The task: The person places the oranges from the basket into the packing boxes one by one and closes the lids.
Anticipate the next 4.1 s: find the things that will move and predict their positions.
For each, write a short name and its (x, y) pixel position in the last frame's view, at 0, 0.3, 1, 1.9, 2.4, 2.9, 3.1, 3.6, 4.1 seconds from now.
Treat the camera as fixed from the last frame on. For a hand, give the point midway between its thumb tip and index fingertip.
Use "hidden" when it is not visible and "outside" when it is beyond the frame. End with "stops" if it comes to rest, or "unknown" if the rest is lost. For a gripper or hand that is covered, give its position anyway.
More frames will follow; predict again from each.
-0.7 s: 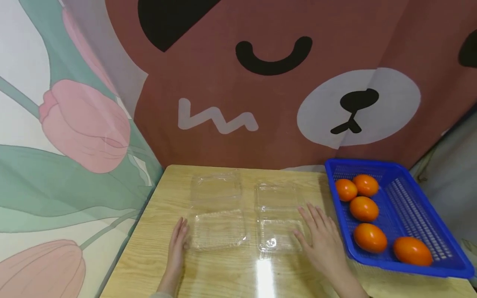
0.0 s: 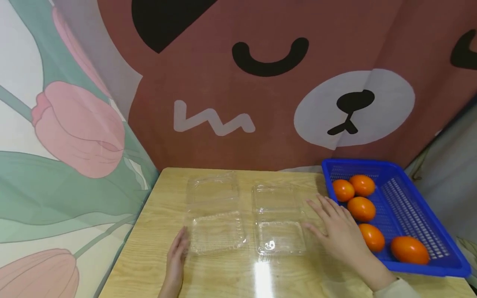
orange: (371, 238) (371, 238) (371, 238) (364, 237) (367, 232) (365, 218) (350, 213) (303, 208) (261, 212)
right hand: (308, 212) (323, 214) (359, 219) (361, 232) (365, 228) (365, 213) (354, 208) (306, 201) (262, 208)

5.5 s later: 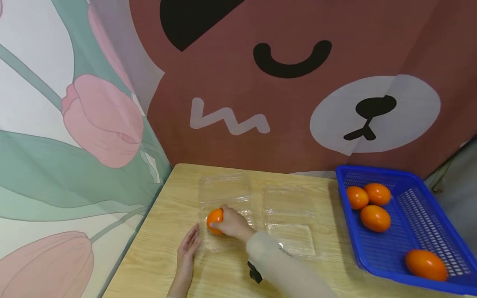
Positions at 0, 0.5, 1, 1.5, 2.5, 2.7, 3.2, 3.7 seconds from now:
right hand: (217, 216) (211, 217) (213, 215) (224, 200) (280, 185) (287, 186) (299, 193) (315, 192)

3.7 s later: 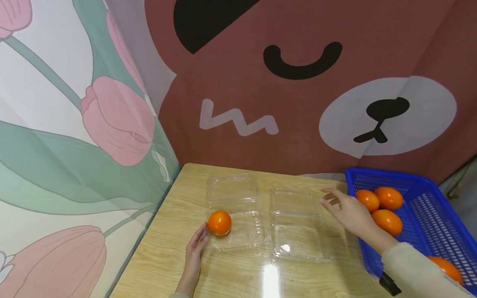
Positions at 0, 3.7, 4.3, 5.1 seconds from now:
orange: (387, 223) hidden (376, 207) (336, 205)

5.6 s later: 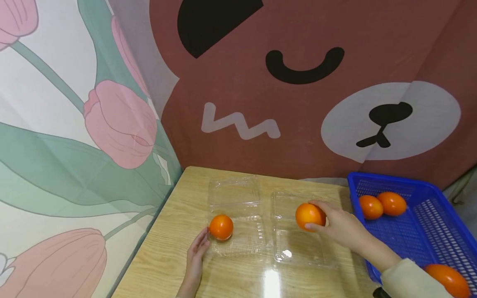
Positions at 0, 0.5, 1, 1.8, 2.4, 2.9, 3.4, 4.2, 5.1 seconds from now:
orange: (310, 217) (289, 225) (271, 221) (251, 220) (243, 226) (243, 228) (243, 226) (244, 221) (244, 220)
right hand: (309, 214) (289, 221) (270, 218) (250, 217) (243, 222) (243, 224) (245, 222) (255, 216) (298, 192)

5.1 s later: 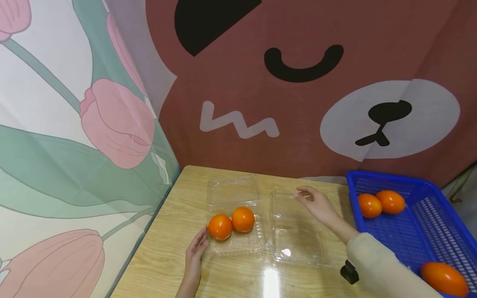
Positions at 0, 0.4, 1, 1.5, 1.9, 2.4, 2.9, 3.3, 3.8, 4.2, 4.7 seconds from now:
orange: (369, 205) (369, 205) (369, 205) (369, 205) (369, 205) (369, 206) (369, 206) (369, 205) (370, 200) (374, 194) (367, 192)
right hand: (298, 191) (321, 183) (356, 185) (378, 194) (383, 199) (378, 200) unknown

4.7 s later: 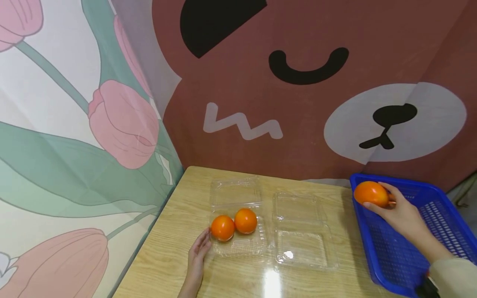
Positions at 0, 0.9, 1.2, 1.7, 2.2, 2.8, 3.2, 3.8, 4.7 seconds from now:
orange: (371, 195) (327, 206) (309, 209) (279, 220) (261, 229) (246, 240) (241, 240) (236, 241) (236, 242)
right hand: (377, 193) (330, 205) (312, 208) (281, 220) (262, 230) (247, 240) (241, 239) (235, 240) (235, 241)

